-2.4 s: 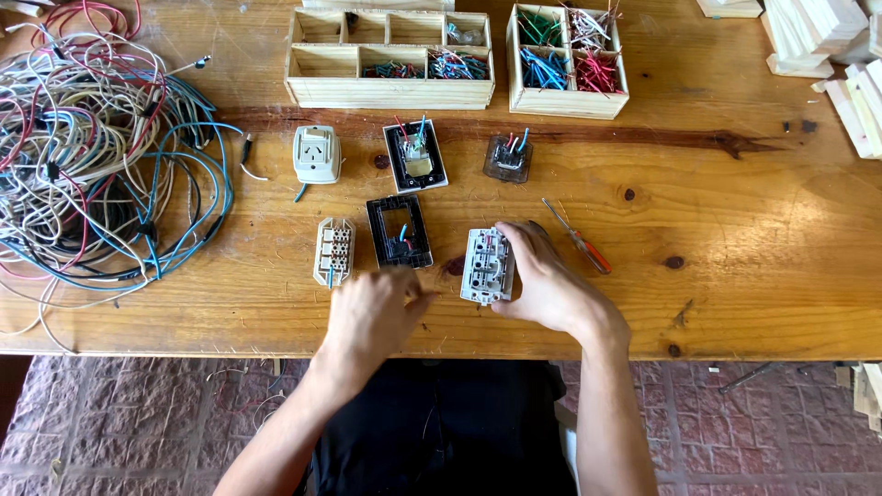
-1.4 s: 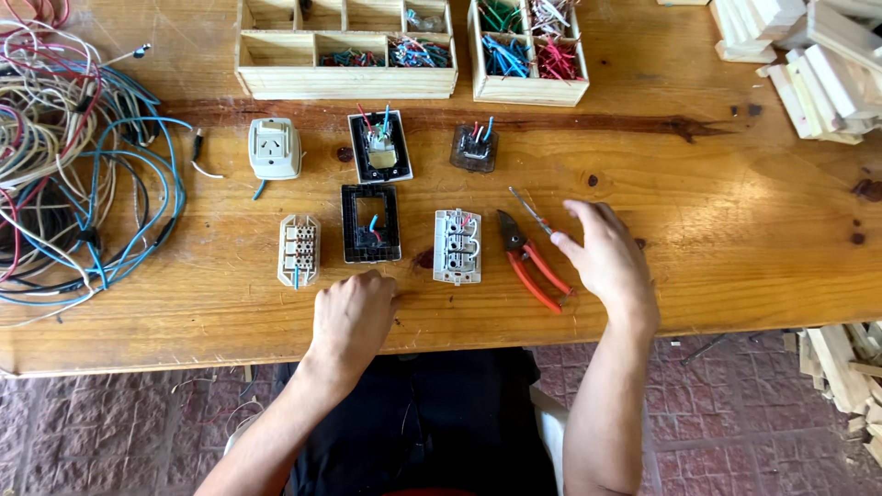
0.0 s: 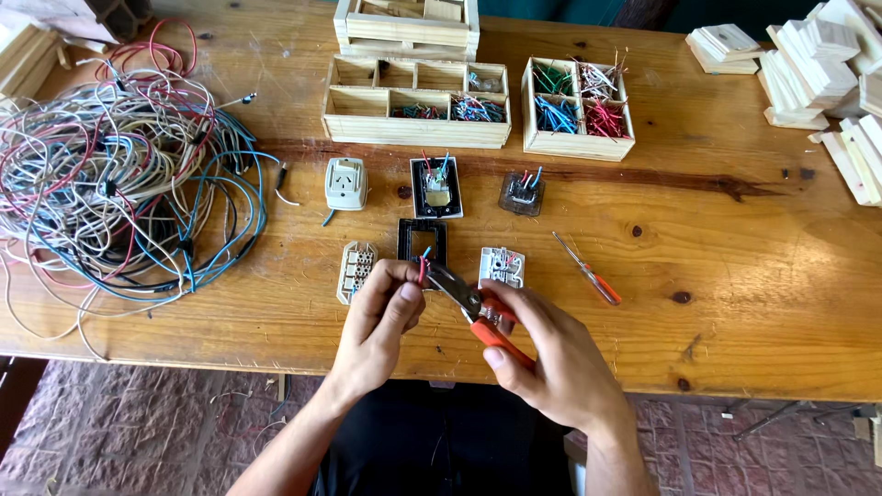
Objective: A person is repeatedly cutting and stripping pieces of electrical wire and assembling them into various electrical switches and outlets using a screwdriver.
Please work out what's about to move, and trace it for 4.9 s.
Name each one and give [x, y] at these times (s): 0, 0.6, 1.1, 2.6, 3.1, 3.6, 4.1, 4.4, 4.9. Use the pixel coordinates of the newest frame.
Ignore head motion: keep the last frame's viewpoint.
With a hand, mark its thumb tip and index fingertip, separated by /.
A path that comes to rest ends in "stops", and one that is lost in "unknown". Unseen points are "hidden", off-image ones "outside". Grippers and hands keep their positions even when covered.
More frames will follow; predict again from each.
orange-handled pruning shears: [475, 309] [476, 313] [481, 326] [466, 316] [472, 310] [473, 308] [475, 319] [476, 323] [488, 329]
short red wire piece: [422, 273] [435, 272] [434, 299] [394, 290] [418, 308] [424, 276] [431, 286] [430, 289] [388, 261]
left hand: [411, 286]/[419, 289] [432, 288]/[433, 279] [426, 302]/[437, 324] [424, 289]/[414, 286] [438, 295]/[422, 290] [432, 290]/[424, 297] [433, 295]/[424, 302] [439, 301]/[403, 332] [389, 262]/[421, 283]
right hand: [488, 349]/[486, 282] [475, 348]/[478, 290] [478, 368]/[485, 301] [454, 350]/[478, 292] [470, 347]/[481, 290] [471, 344]/[470, 289] [473, 347]/[462, 306] [477, 349]/[458, 319] [500, 351]/[482, 334]

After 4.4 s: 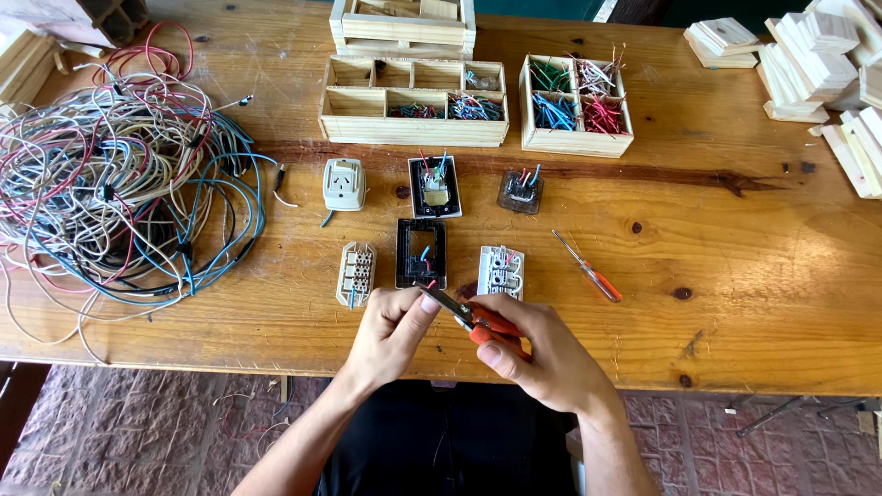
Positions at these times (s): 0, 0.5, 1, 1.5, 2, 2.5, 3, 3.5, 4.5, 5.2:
orange-handled pruning shears: [474, 320] [487, 325] [489, 368] [595, 292] [585, 315] [567, 318] [548, 310] [512, 303] [559, 293] [559, 293]
short red wire piece: [429, 287] [386, 259] [403, 288] [424, 315] [428, 312] [428, 303] [429, 319] [455, 321] [422, 281] [394, 260]
left hand: [437, 298]/[402, 330] [387, 260]/[419, 281] [424, 305]/[427, 311] [462, 328]/[462, 337] [468, 333]/[468, 345] [471, 331]/[471, 341] [468, 340]/[466, 347] [476, 338]/[470, 339] [438, 287]/[448, 299] [360, 269]/[372, 303]
right hand: [475, 345]/[456, 316] [498, 347]/[480, 330] [508, 418]/[469, 363] [580, 343]/[555, 268] [564, 363]/[546, 288] [542, 372]/[530, 292] [530, 361]/[505, 286] [512, 338]/[493, 268] [443, 305]/[448, 288] [419, 91]/[423, 90]

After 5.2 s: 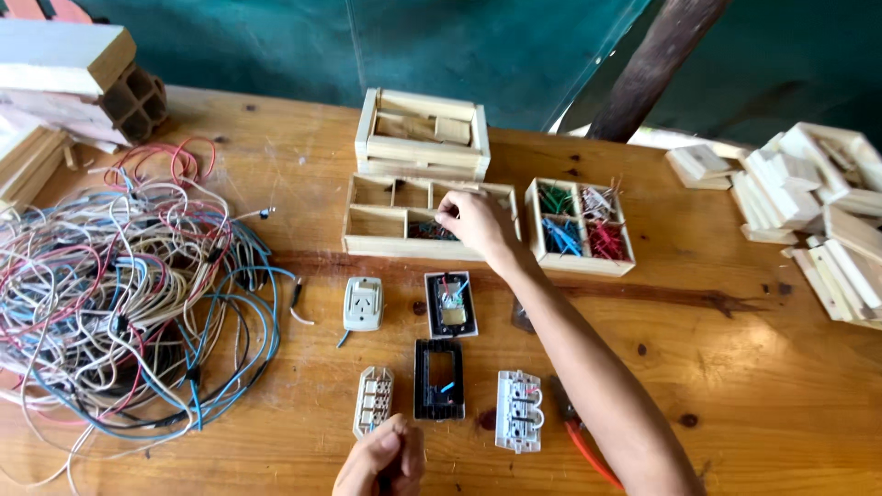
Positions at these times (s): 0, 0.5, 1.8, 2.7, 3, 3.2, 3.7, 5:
orange-handled pruning shears: [576, 430] [576, 430] [585, 435] [630, 436] [540, 478] [514, 489] outside [630, 492]
short red wire piece: [432, 423] [413, 408] hidden [452, 418] [454, 426] [462, 431] [460, 484] outside
left hand: [395, 431]/[404, 463] [408, 419]/[438, 413] [484, 456]/[490, 449] [449, 437]/[470, 440] [449, 448]/[465, 453] [459, 459]/[463, 464] outside/[492, 469] outside
right hand: [440, 216]/[443, 214] [553, 370]/[551, 353] [557, 457]/[577, 415] [693, 469]/[604, 426] outside/[548, 431] outside/[517, 458] outside/[515, 478] outside/[577, 462]

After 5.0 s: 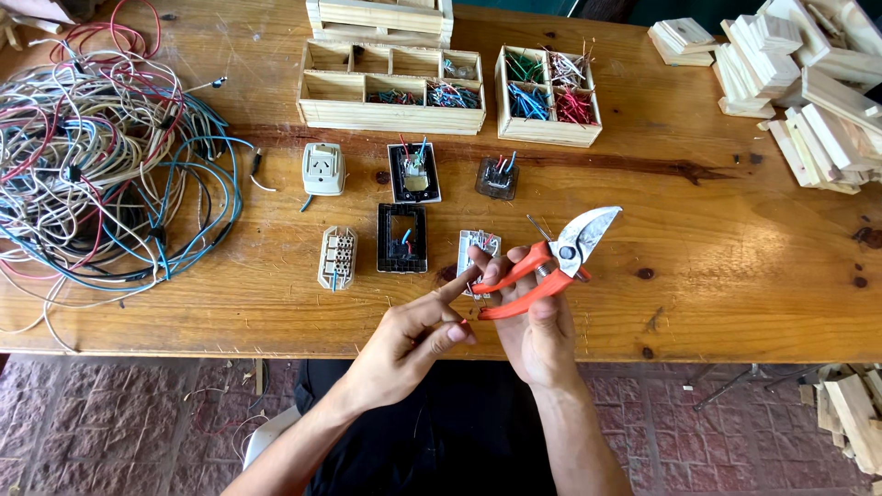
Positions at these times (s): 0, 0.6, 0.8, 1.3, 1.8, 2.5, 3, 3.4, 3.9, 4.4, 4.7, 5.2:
white triple switch module: [477, 252] [477, 252] [477, 252] [477, 252] [477, 252] [477, 252] [484, 259] [480, 263] [485, 269] [495, 260] [495, 260] [490, 272]
orange-handled pruning shears: [551, 263] [554, 295] [549, 287] [554, 291] stops
short red wire piece: [463, 324] [439, 293] [437, 292] [427, 268] [445, 274] [473, 285] [522, 254] [534, 257] [524, 264] [518, 273] [531, 280] [563, 274]
left hand: [462, 330]/[472, 344] [440, 302]/[443, 297] [442, 301]/[444, 293] [434, 295]/[437, 293] [370, 278]/[385, 253] [419, 298]/[432, 243] [504, 293]/[463, 247] [481, 293]/[467, 246] [505, 306]/[466, 246] [505, 287]/[510, 285] [517, 295]/[517, 298] [510, 294]/[477, 247]
right hand: [545, 302]/[510, 257] [543, 316]/[571, 288] [534, 307]/[563, 273] [443, 276]/[432, 259] [410, 70]/[407, 73] [470, 296]/[468, 287] [539, 247]/[536, 240] [540, 257]/[542, 250] [526, 264]/[529, 255] [523, 271]/[527, 262] [518, 284]/[517, 273] [541, 276]/[555, 268]

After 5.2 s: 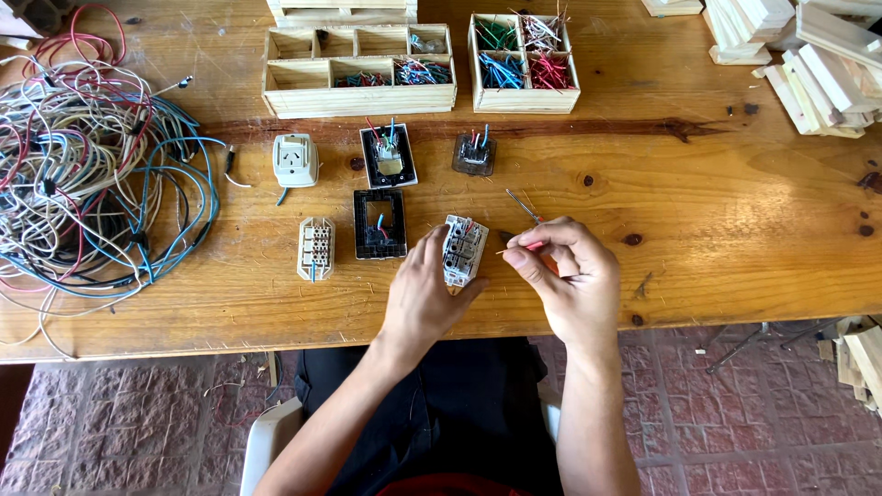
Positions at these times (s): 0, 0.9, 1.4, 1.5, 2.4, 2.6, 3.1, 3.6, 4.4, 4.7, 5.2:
white triple switch module: [463, 251] [436, 256] [438, 254] [437, 254] [453, 257] [455, 255] [434, 233] [399, 243] stops
orange-handled tester screwdriver: [525, 207] [525, 207] [525, 207] [525, 207] [525, 207] [525, 207] [541, 223] [535, 212] [434, 271] [446, 277] [451, 276]
short red wire piece: [526, 248] [462, 281] [458, 268] [457, 265] [480, 257] [480, 256] [408, 204] [368, 211] [367, 221] stops
left hand: [485, 272]/[448, 227] [439, 290]/[393, 267] [439, 286]/[400, 265] [444, 284]/[402, 264] [470, 289]/[433, 256] [470, 288]/[434, 255] [434, 259]/[405, 219] [390, 264]/[377, 217] [394, 269]/[375, 224] stops
right hand: [505, 252]/[518, 242] [460, 284]/[468, 274] [461, 275]/[470, 263] [456, 274]/[465, 262] [463, 256]/[472, 256] [469, 256]/[483, 253] [557, 229]/[563, 218] [547, 234]/[550, 219] [455, 295]/[447, 274] [447, 306]/[467, 273] [457, 301]/[464, 279]

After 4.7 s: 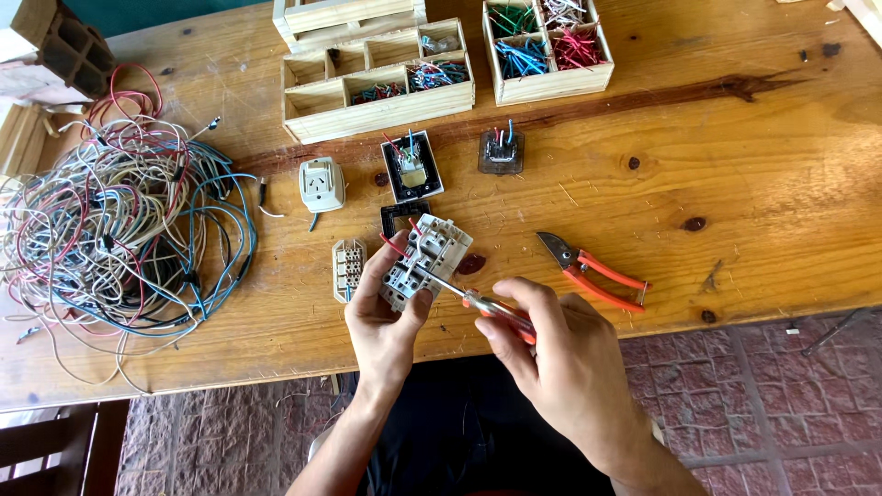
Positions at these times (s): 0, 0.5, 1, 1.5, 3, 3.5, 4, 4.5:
right hand: [481, 328]/[499, 290] [490, 323]/[495, 299] [488, 318]/[478, 293] [479, 320]/[478, 292] [485, 327]/[496, 257] [482, 321]/[496, 255] [479, 322]/[496, 257] [479, 317]/[491, 250]

